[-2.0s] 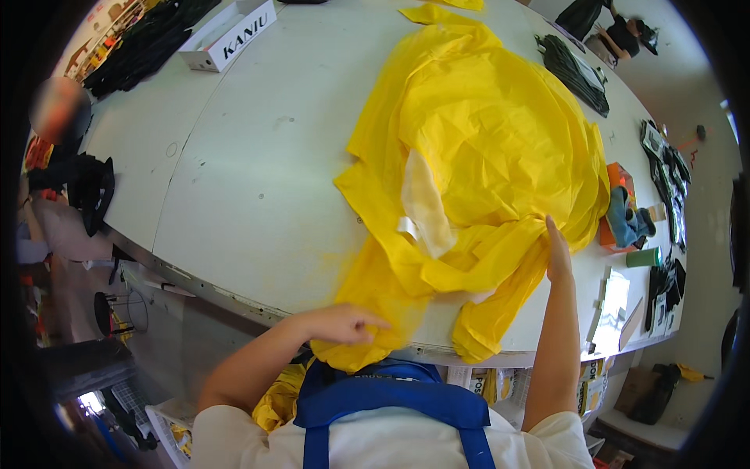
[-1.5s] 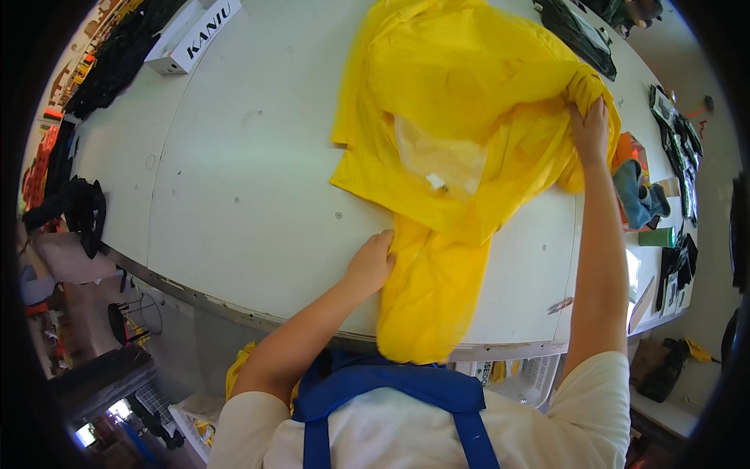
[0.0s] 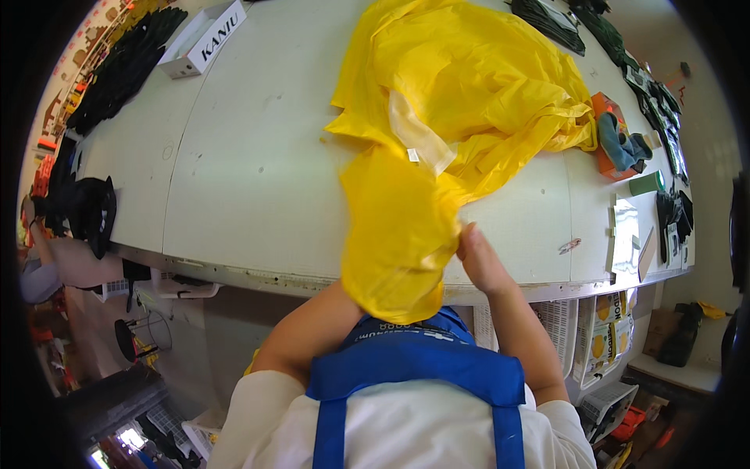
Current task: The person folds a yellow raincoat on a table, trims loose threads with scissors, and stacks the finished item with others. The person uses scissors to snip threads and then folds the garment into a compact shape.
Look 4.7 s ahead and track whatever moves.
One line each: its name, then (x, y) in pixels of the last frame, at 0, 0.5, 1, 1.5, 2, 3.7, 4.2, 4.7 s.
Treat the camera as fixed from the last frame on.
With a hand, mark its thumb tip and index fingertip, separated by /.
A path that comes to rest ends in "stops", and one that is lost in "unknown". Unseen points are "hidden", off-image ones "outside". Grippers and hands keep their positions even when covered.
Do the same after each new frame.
yellow raincoat: (457, 111) (454, 122) (450, 124) (444, 132) (447, 137) (428, 139) (423, 125) (427, 119)
left hand: (404, 225)/(420, 211) (368, 259)/(378, 248) (352, 256)/(366, 251) (365, 295)/(360, 288) (328, 230)/(342, 220) (366, 217)/(371, 204) (317, 199)/(307, 186) (377, 256)/(395, 244)
right hand: (466, 226)/(431, 222) (478, 252)/(475, 235) (447, 287)/(439, 273) (496, 281)/(504, 273) (382, 314)/(388, 296) (458, 270)/(468, 263) (375, 230)/(386, 208) (447, 212)/(456, 201)

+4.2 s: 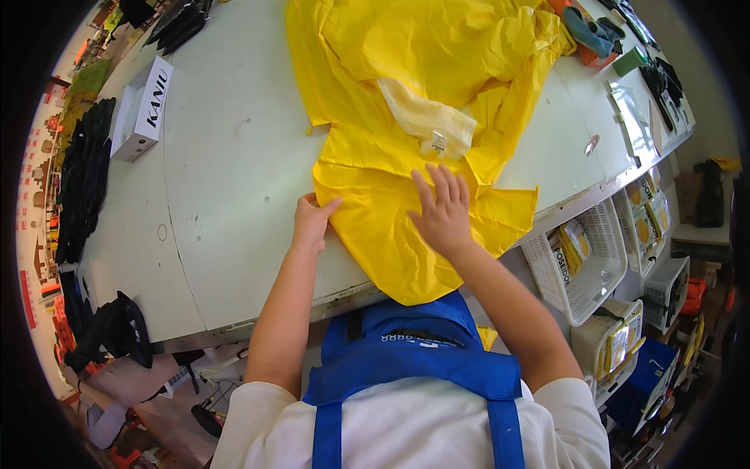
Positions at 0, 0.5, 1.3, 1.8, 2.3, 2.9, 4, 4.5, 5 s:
yellow raincoat: (416, 82) (416, 75) (427, 72) (426, 74) (422, 75) (423, 65) (427, 53) (428, 49) (429, 59)
left hand: (339, 201)/(322, 193) (426, 231)/(437, 212) (421, 198)/(416, 170) (418, 190)/(421, 170) (431, 205)/(436, 184) (415, 228)/(416, 222) (424, 173)/(419, 166) (425, 171)/(419, 154) (425, 162)/(425, 151)
right hand: (415, 206)/(418, 179) (478, 159)/(482, 145) (438, 235)/(428, 211) (497, 160)/(505, 151) (440, 240)/(446, 230) (438, 245)/(442, 229) (461, 184)/(468, 177) (474, 176)/(478, 163) (465, 176)/(470, 168)

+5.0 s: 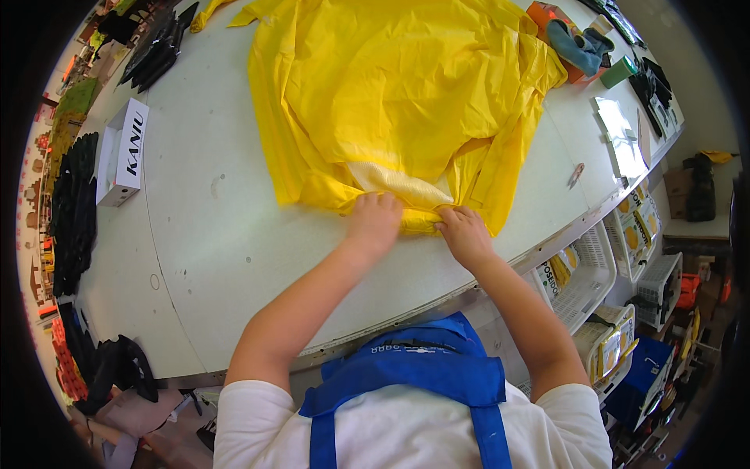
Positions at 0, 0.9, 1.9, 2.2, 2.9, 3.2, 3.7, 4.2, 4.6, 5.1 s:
yellow raincoat: (396, 103) (403, 109) (405, 109) (404, 99) (368, 130) (340, 203) (403, 227) (370, 234) (333, 283) (314, 304)
left hand: (396, 218)/(396, 206) (456, 245)/(456, 234) (357, 204)/(353, 202) (320, 217)/(314, 220) (537, 301)/(548, 295) (286, 213)/(288, 200) (283, 264)/(285, 252) (355, 261)/(359, 244) (270, 296)/(228, 288) (369, 312)/(346, 291)
right hand: (438, 227)/(442, 218) (474, 243)/(469, 239) (506, 227)/(507, 226) (528, 170)/(535, 166) (455, 51)/(452, 48) (434, 246)/(426, 241) (580, 164)/(590, 167) (490, 227)/(463, 201) (534, 145)/(524, 142) (391, 275)/(333, 299)

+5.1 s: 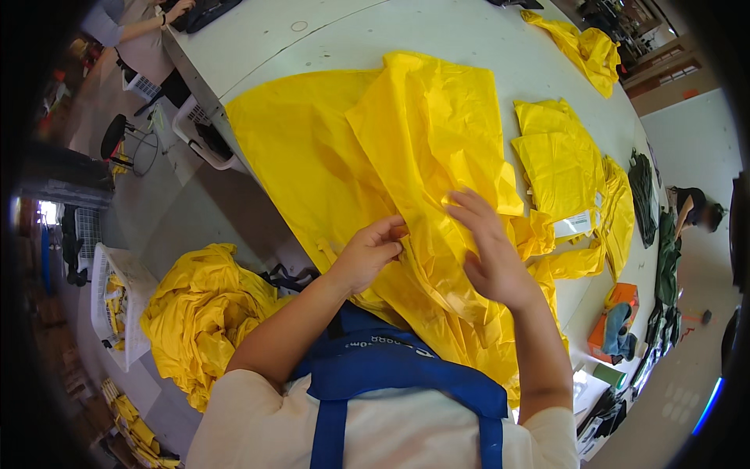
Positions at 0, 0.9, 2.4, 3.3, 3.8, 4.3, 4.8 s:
yellow raincoat: (404, 193) (384, 188) (445, 272) (407, 225) (387, 217) stops
small red thread scissors: hidden hidden hidden (381, 291) (361, 292) (347, 284) (351, 286)
left hand: (400, 248)/(410, 221) (351, 248)/(341, 232) (328, 254)/(323, 255) (338, 272)/(331, 269) (331, 284)/(328, 280) (333, 286)/(327, 288) (335, 289)/(328, 293)
right hand: (470, 254)/(450, 212) (417, 234)/(419, 230) (546, 374)/(550, 376) (390, 292)/(380, 292) (365, 287)/(355, 298) (354, 281)/(346, 294) (356, 280)/(352, 292)

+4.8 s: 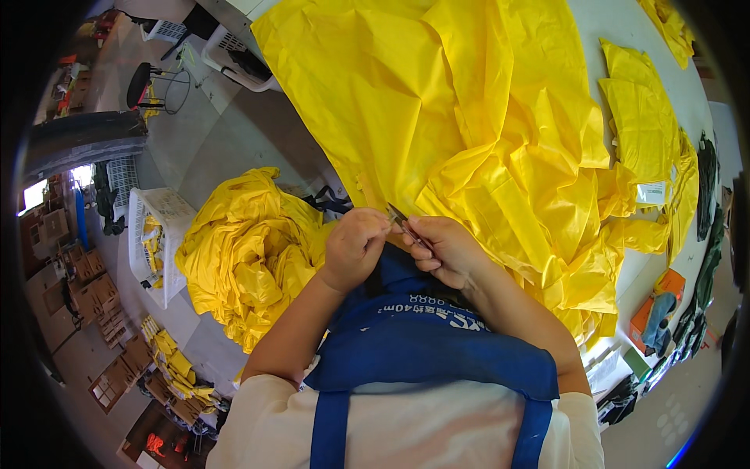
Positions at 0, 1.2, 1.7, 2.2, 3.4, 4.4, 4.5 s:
yellow raincoat: (457, 138) (471, 154) (468, 138) (456, 127) (515, 165) (597, 222) (597, 227)
small red thread scissors: (405, 225) (624, 305) stops
left hand: (385, 227)/(377, 234) (353, 183)/(354, 166) (372, 187)/(366, 183) (445, 209)/(442, 207) (435, 206)/(416, 198) (567, 133)/(587, 98) (580, 124)/(590, 93)
right hand: (412, 217)/(406, 232) (522, 203)/(523, 172) (459, 189)/(458, 182) (474, 173)/(488, 172) (604, 207)/(629, 197) (581, 161)/(569, 164) (584, 166)/(574, 166)

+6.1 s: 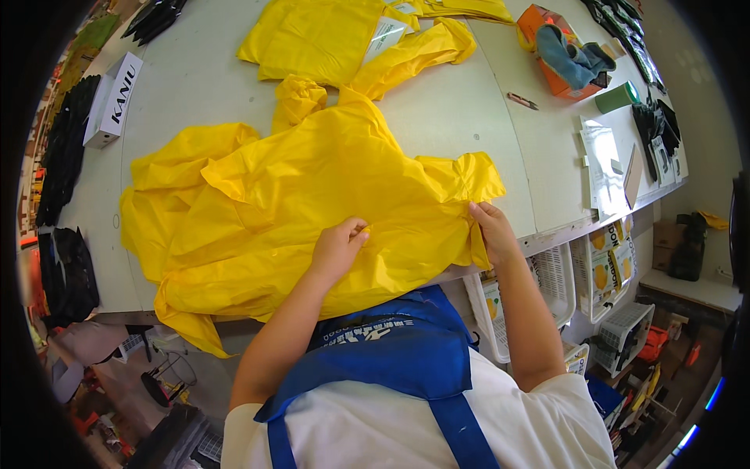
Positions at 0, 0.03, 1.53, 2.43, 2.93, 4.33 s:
yellow raincoat: (316, 217) (317, 217) (298, 206) (268, 202) (284, 214) (249, 235)
left hand: (368, 236)/(365, 229) (368, 234)/(365, 227) (275, 167)/(280, 165) (285, 211)/(273, 188) (242, 203)/(234, 183) (214, 287)/(216, 280)
right hand: (469, 204)/(461, 205) (468, 202)/(460, 204) (314, 221)/(319, 190) (309, 259)/(289, 233) (390, 195)/(384, 159) (289, 242)/(290, 230)

